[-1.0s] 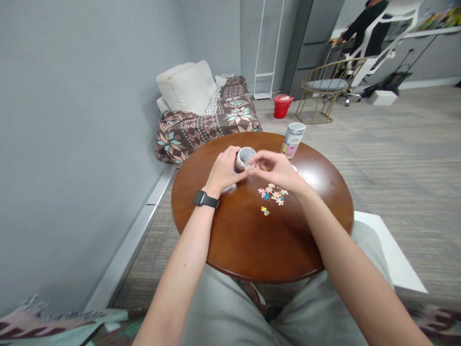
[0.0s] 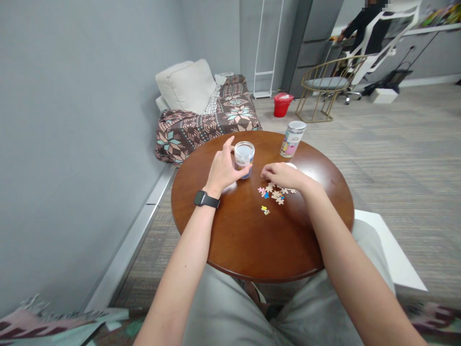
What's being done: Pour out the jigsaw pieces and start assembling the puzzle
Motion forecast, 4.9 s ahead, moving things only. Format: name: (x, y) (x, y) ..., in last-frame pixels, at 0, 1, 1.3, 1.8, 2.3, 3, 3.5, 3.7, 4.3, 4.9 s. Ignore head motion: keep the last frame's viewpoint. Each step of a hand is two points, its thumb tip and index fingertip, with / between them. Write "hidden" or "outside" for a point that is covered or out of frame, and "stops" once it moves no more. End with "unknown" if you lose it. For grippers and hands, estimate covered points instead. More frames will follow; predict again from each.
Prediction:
bunch of beige jigsaw pieces: (277, 195) (269, 194) (266, 191) (264, 193) (262, 194) (256, 161) hidden hidden hidden hidden
beige jigsaw piece: hidden (255, 191) (255, 191) (255, 191) (255, 191) (255, 191) (255, 191) (253, 191) (250, 194) (253, 152)
left hand: (246, 166)/(237, 137) (248, 169)/(244, 152) (248, 169)/(245, 152) (248, 169)/(244, 152) (248, 169)/(244, 152) (251, 172)/(252, 154) (247, 166)/(241, 149) (246, 166)/(241, 149) (247, 166)/(242, 149) (249, 170)/(248, 152)
right hand: (263, 171)/(261, 176) (270, 199)/(268, 193) (271, 196)/(262, 193) (269, 199)/(262, 193) (260, 200)/(260, 196) (255, 161)/(253, 157) (255, 185)/(252, 179) (254, 198)/(249, 191) (250, 196)/(252, 194) (259, 155)/(251, 153)

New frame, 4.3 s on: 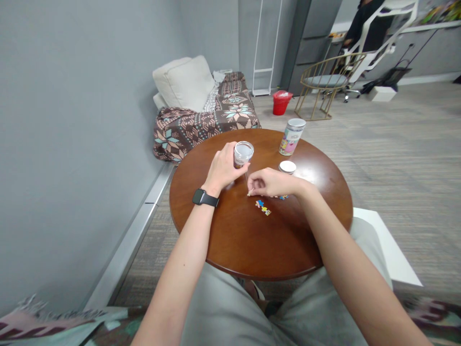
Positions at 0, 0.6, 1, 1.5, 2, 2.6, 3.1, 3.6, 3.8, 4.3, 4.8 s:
bright blue jigsaw piece: (261, 204) (261, 204) (261, 204) (257, 202) (259, 201) (261, 200) (259, 198) (262, 197) (263, 196) (267, 150) hidden
beige jigsaw piece: (250, 192) (252, 149) hidden hidden hidden hidden hidden hidden hidden hidden hidden
left hand: (247, 164)/(241, 147) (249, 168)/(247, 150) (247, 166)/(244, 149) (247, 166)/(245, 148) (247, 166)/(244, 149) (248, 166)/(245, 150) (247, 167)/(244, 150) (247, 167)/(244, 149) (247, 167)/(244, 149) (249, 170)/(250, 152) (250, 166)/(244, 148)
right hand: (249, 194)/(251, 193) (259, 152)/(251, 151) (259, 200)/(257, 188) (261, 204)/(255, 199) (257, 206)/(259, 203) (263, 208)/(260, 200) (263, 201)/(259, 200) (262, 208)/(260, 205) (258, 205)/(258, 202) (258, 153)/(251, 153) (267, 147)/(258, 146)

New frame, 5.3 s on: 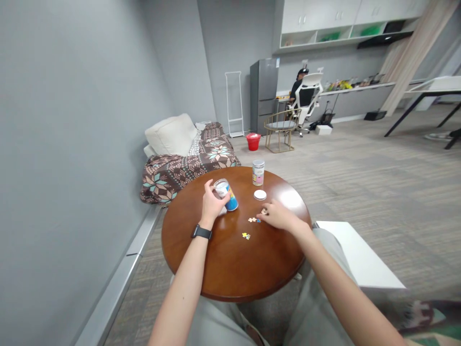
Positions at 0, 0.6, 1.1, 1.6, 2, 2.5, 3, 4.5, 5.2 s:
dark blue jigsaw piece: (259, 221) hidden hidden (257, 227) (249, 232) (251, 231) hidden hidden hidden
left hand: (229, 194)/(215, 180) (231, 199)/(228, 187) (236, 203)/(232, 191) (236, 203)/(232, 191) (233, 198)/(229, 191) (237, 229)/(225, 228) (249, 236)/(239, 229) (246, 227)/(247, 228) (244, 222)/(244, 225)
right hand: (258, 212)/(261, 211) (252, 224)/(249, 222) (255, 227)/(251, 223) (259, 228)/(260, 226) (257, 230)/(256, 233) (256, 230)/(253, 229) (250, 229)/(249, 229) (256, 224)/(247, 220) (252, 222)/(247, 218)

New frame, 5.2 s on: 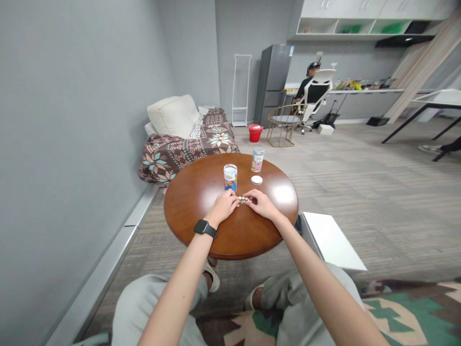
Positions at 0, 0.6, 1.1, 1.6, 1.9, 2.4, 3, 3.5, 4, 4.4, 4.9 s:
left hand: (239, 202)/(239, 204) (236, 204)/(235, 204) (234, 200)/(235, 200) (226, 188)/(229, 188) (227, 167)/(230, 167) (237, 186)/(229, 171) (223, 190)/(225, 178) (226, 190)/(226, 178) stops
right hand: (246, 202)/(242, 199) (245, 202)/(242, 202) (246, 199)/(245, 201) (245, 201)/(242, 202) (245, 201)/(244, 201) (250, 202)/(245, 200) (245, 202)/(244, 204) (251, 204)/(250, 204) (243, 204)/(242, 202) (242, 205)/(242, 204) (237, 183)/(236, 181)

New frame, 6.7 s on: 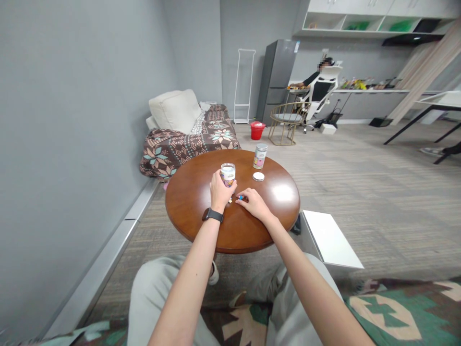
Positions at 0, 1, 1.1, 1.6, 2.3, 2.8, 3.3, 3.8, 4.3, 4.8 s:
left hand: (233, 182)/(224, 171) (230, 181)/(220, 170) (230, 181)/(220, 170) (231, 181)/(221, 170) (231, 181)/(222, 171) (231, 181)/(222, 171) (231, 185)/(234, 172) (237, 185)/(234, 171) (235, 180)/(221, 166) (230, 184)/(230, 171)
right hand: (236, 201)/(236, 199) (230, 201)/(229, 201) (231, 201)/(229, 201) (234, 201)/(232, 197) (231, 203)/(230, 199) (231, 202)/(230, 202) (251, 183)/(249, 184) (255, 190)/(249, 182) (240, 203)/(233, 202) (235, 205)/(230, 205)

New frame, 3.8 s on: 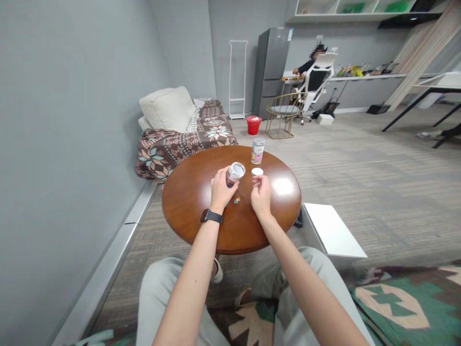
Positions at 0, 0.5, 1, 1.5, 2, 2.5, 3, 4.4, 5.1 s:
blue and white puzzle can: (234, 175) (228, 174) (232, 176) (236, 179) (231, 175) (224, 170) (227, 173) (235, 177) (234, 185)
round white can lid: (257, 171) (257, 171) (257, 171) (257, 171) (257, 171) (257, 171) (255, 171) (240, 164) (236, 169)
dark blue jigsaw piece: (236, 201) (235, 200) (234, 202) (243, 182) hidden hidden hidden hidden hidden
left hand: (235, 182)/(232, 169) (233, 178)/(217, 164) (228, 183)/(227, 169) (230, 185)/(236, 171) (236, 180)/(220, 163) (231, 177)/(216, 164) (232, 179)/(220, 166) (239, 185)/(234, 170) (242, 191)/(238, 180)
right hand: (254, 187)/(248, 179) (239, 201)/(233, 201) (235, 203)/(230, 204) (246, 183)/(242, 184) (249, 189)/(250, 183) (247, 192)/(247, 185) (251, 176)/(255, 169) (240, 169)/(235, 163) (239, 172)/(235, 167)

